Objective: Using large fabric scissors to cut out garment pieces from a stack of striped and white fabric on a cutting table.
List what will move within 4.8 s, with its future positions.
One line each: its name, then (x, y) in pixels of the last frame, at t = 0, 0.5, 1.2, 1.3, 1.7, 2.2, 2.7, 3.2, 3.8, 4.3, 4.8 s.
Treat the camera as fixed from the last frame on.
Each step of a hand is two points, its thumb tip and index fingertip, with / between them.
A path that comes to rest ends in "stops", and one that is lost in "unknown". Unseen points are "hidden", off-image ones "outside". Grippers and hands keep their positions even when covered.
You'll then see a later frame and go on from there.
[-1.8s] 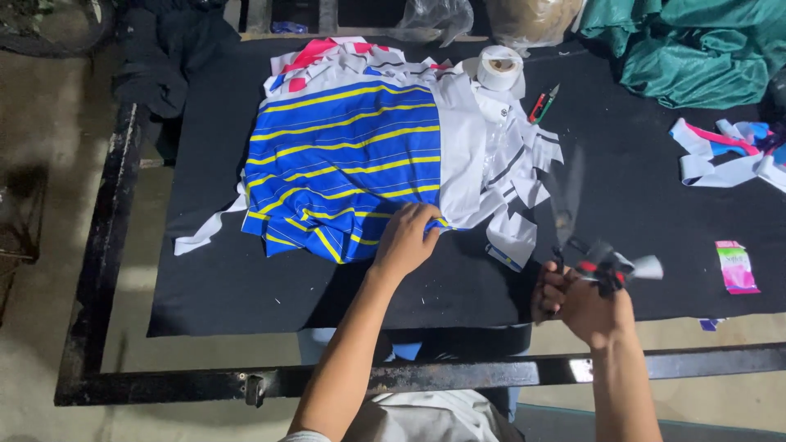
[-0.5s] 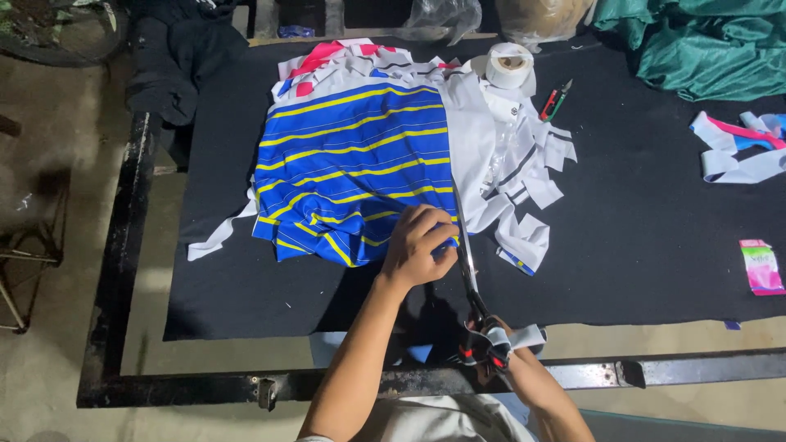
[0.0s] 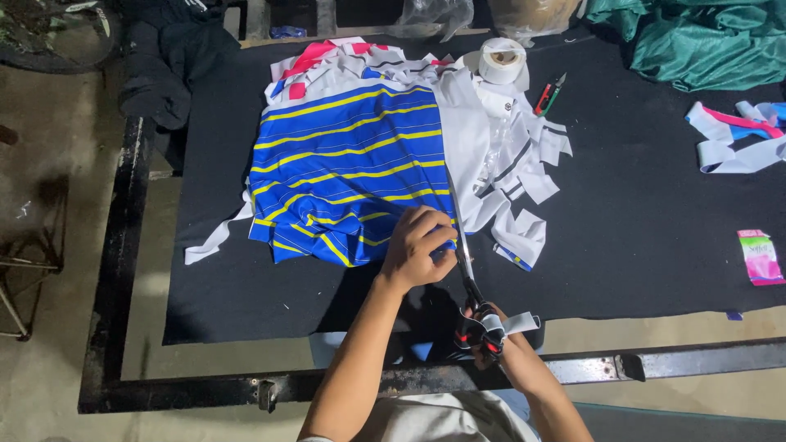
large fabric scissors: (470, 282) (475, 283) (480, 281) (481, 281) (478, 284) (477, 283) (475, 280) (474, 279) (475, 285) (572, 321) (605, 214)
left hand: (452, 247)/(454, 237) (455, 246)/(455, 237) (449, 246)/(454, 243) (450, 246)/(454, 243) (452, 242)/(451, 238) (449, 241)/(451, 239) (449, 243)/(450, 242) (448, 243)/(450, 242) (447, 240)/(445, 241) (444, 225)/(439, 220) (433, 216)/(438, 211)
right hand: (482, 318)/(463, 318) (486, 315)/(465, 321) (489, 318)/(472, 323) (491, 323)/(473, 324) (491, 323)/(470, 315) (483, 316)/(471, 327) (481, 317)/(473, 329) (480, 332)/(472, 331) (486, 319)/(467, 326) (573, 386)/(571, 357) (593, 248)/(607, 249)

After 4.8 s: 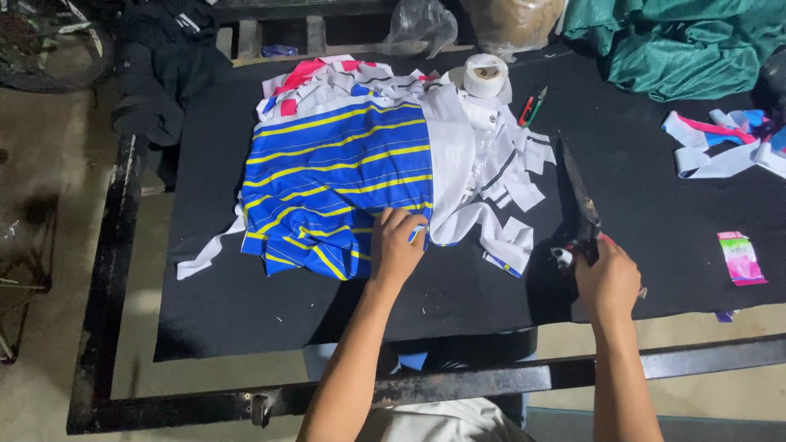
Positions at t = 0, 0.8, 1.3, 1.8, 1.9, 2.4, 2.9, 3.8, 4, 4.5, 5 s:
left hand: (422, 226)/(426, 221) (428, 223)/(431, 224) (421, 218)/(421, 223) (452, 236)/(426, 250) (447, 238)/(422, 252) (388, 202)/(356, 186) (432, 219)/(416, 197) (446, 233)/(438, 237) (438, 242)/(441, 218) (439, 238)/(436, 234) (439, 243)/(434, 226)
right hand: (579, 254)/(592, 255) (460, 213)/(457, 211) (472, 212)/(465, 207) (490, 217)/(474, 208) (482, 212)/(478, 197) (531, 199)/(529, 191) (497, 211)/(506, 184) (469, 214)/(470, 194) (467, 214)/(469, 195) (469, 214)/(472, 192) (468, 216)/(468, 200)

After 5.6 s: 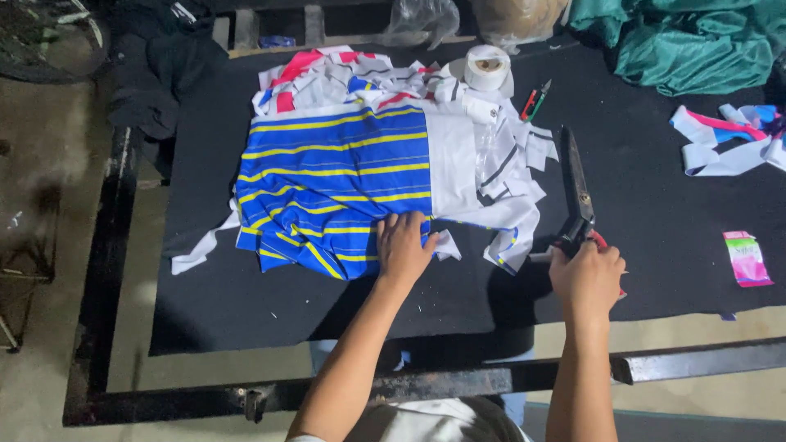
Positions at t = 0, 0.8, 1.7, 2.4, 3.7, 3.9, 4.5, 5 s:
large fabric scissors: (585, 217) (573, 228) (474, 330) (451, 285) (443, 267) stops
left hand: (438, 239)/(424, 225) (425, 230)/(421, 227) (424, 221)/(420, 219) (428, 228)/(426, 227) stops
right hand: (557, 254)/(585, 255) (584, 241)/(568, 228) (508, 374)/(461, 344) (446, 318)/(450, 323) (428, 289)/(436, 270) stops

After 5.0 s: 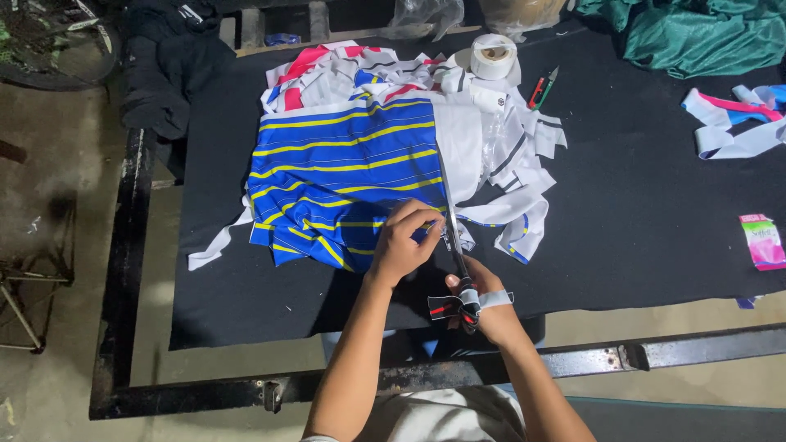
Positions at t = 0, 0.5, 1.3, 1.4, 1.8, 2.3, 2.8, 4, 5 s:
large fabric scissors: (458, 253) (460, 252) (459, 251) (459, 250) (461, 250) (488, 281) (604, 216) (587, 198) (587, 198)
left hand: (442, 221)/(444, 223) (443, 222)/(444, 223) (443, 223)/(443, 224) (443, 224)/(443, 225) (441, 223)/(440, 227) (444, 224)/(438, 225) (389, 191)/(363, 178) (397, 212)/(383, 177) (344, 200)/(356, 187)
right hand: (439, 280)/(448, 258) (434, 274)/(449, 253) (436, 273)/(449, 255) (437, 272)/(451, 256) (447, 273)/(459, 257) (490, 320)/(493, 327) (580, 250)/(613, 227) (471, 201)/(469, 195) (535, 179)/(538, 176)

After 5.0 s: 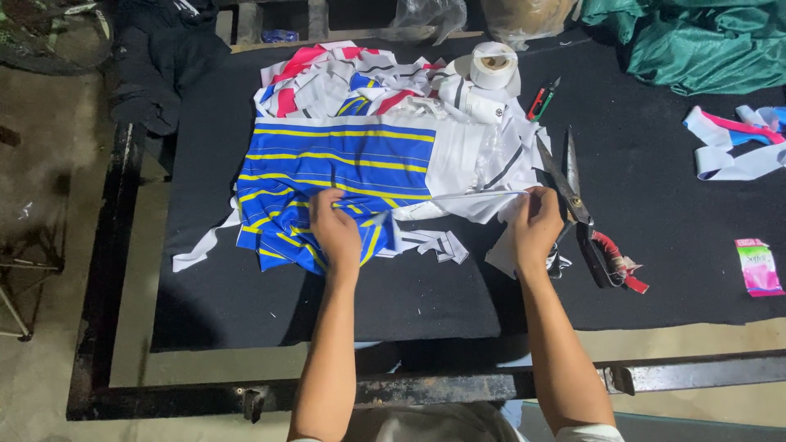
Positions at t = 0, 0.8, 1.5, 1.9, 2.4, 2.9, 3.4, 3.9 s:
left hand: (331, 208)/(344, 196) (393, 212)/(397, 203) (413, 228)/(406, 206) (400, 204)/(399, 203) (427, 216)/(414, 185) (428, 219)/(421, 190) (421, 210)/(413, 183) (415, 214)/(411, 191)
right hand: (527, 196)/(530, 193) (484, 214)/(488, 242) (473, 210)/(477, 209) (459, 215)/(460, 192) (471, 198)/(474, 173) (468, 150)/(476, 129) (475, 109)/(484, 77) (567, 219)/(594, 203)

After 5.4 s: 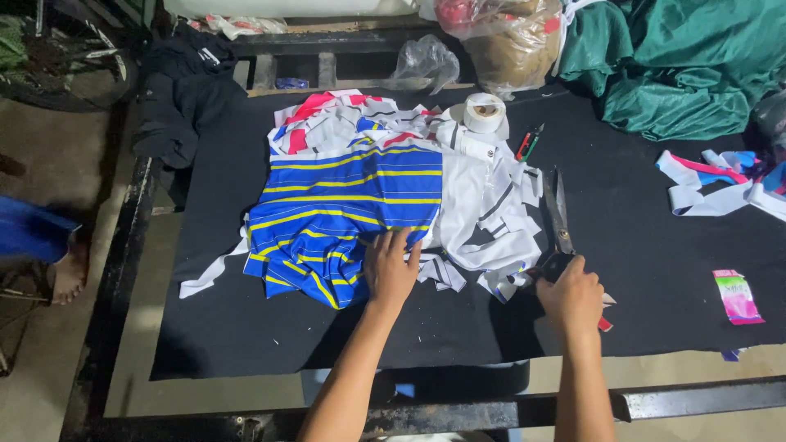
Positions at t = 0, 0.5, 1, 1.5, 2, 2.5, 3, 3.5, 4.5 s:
large fabric scissors: (564, 246) (568, 288) (474, 310) (456, 295) (446, 261) (446, 253) (443, 250) stops
left hand: (417, 239)/(413, 230) (425, 235)/(422, 222) (422, 234)/(425, 229) (424, 237)/(427, 230) (426, 238)/(430, 231) stops
right hand: (547, 284)/(578, 263) (576, 277)/(546, 276) (497, 361)/(458, 344) (461, 318)/(441, 319) (447, 303)/(437, 289) (435, 275)/(441, 259) (434, 273)/(436, 266) stops

